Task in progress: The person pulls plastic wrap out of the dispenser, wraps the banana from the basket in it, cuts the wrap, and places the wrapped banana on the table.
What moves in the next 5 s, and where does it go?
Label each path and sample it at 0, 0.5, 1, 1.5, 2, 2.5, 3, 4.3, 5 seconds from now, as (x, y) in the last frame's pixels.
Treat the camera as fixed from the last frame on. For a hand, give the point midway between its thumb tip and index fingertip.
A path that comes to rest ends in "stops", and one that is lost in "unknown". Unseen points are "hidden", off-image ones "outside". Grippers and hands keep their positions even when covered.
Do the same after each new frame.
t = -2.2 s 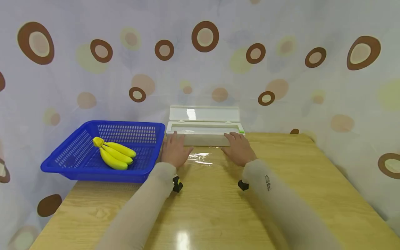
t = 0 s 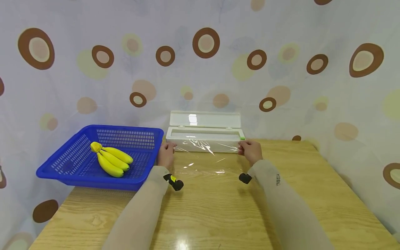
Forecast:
clear plastic wrap sheet: (207, 154) (208, 154) (208, 154) (209, 155) (210, 156) (210, 156) (211, 158) (213, 165) (213, 170)
left hand: (180, 144) (182, 145) (183, 141) (183, 141) (181, 141) (180, 142) (180, 143) (178, 150) (176, 155)
right hand: (243, 142) (244, 141) (245, 140) (246, 142) (247, 145) (249, 147) (251, 149) (257, 154) (260, 160)

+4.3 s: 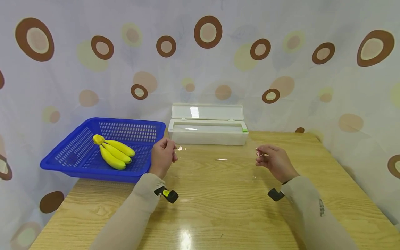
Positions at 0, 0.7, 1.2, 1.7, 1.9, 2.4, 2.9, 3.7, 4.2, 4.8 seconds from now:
clear plastic wrap sheet: (215, 158) (215, 163) (215, 168) (215, 173) (214, 177) (213, 179) (210, 178) stops
left hand: (180, 144) (178, 148) (177, 152) (178, 160) (179, 165) (179, 177) (171, 185) (183, 158) (175, 139) (165, 130)
right hand: (260, 147) (262, 153) (264, 159) (263, 169) (261, 171) (258, 175) (259, 174) (258, 166) (259, 168) (260, 169)

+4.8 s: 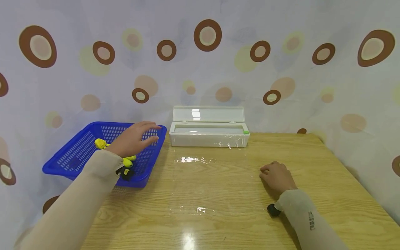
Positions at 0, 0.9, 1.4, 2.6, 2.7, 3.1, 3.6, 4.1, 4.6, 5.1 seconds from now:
bunch of yellow bananas: (119, 157) (119, 157) (119, 157) (119, 157) (119, 157) (119, 157) (125, 156) (125, 154) (124, 149) (124, 146)
left hand: (165, 133) (154, 130) (148, 133) (145, 147) (145, 149) (143, 146) (134, 150) (132, 151) (131, 146) (129, 147)

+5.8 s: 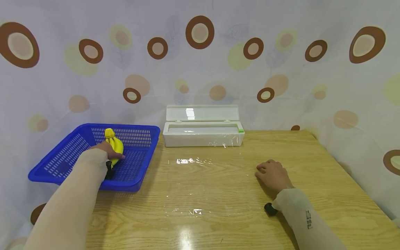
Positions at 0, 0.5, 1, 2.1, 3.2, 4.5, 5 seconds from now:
bunch of yellow bananas: (114, 148) (117, 143) (122, 137) (138, 123) (167, 119) (205, 148) (212, 158)
left hand: (123, 155) (125, 149) (130, 142) (147, 126) (171, 121) (210, 147) unknown

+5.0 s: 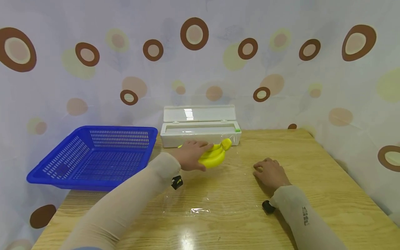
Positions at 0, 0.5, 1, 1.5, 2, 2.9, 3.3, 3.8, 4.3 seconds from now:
bunch of yellow bananas: (209, 157) (216, 167) (218, 172) (219, 174) (217, 173) (211, 173) stops
clear plastic wrap sheet: (205, 181) (205, 181) (205, 181) (205, 181) (205, 181) (205, 181) (205, 181) (205, 181) (204, 189)
right hand: (256, 169) (255, 169) (255, 169) (256, 168) (255, 168) (254, 154) (241, 155) (224, 183) (227, 202)

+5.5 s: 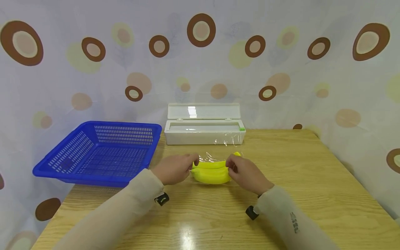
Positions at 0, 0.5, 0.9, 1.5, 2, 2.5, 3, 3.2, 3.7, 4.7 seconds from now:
bunch of yellow bananas: (212, 172) (212, 172) (214, 172) (217, 172) (213, 170) (211, 169) (209, 165) (208, 162) (207, 158) (208, 156)
clear plastic wrap sheet: (211, 161) (210, 159) (210, 158) (208, 156) (207, 156) (206, 153) (206, 148) (206, 147) (206, 144) (206, 142)
left hand: (198, 166) (198, 162) (212, 167) (215, 176) (212, 171) (212, 169) (211, 162) (211, 159) (209, 150) (208, 145)
right hand: (231, 167) (231, 166) (231, 166) (232, 164) (221, 174) (221, 170) (219, 165) (218, 161) (216, 152) (218, 144)

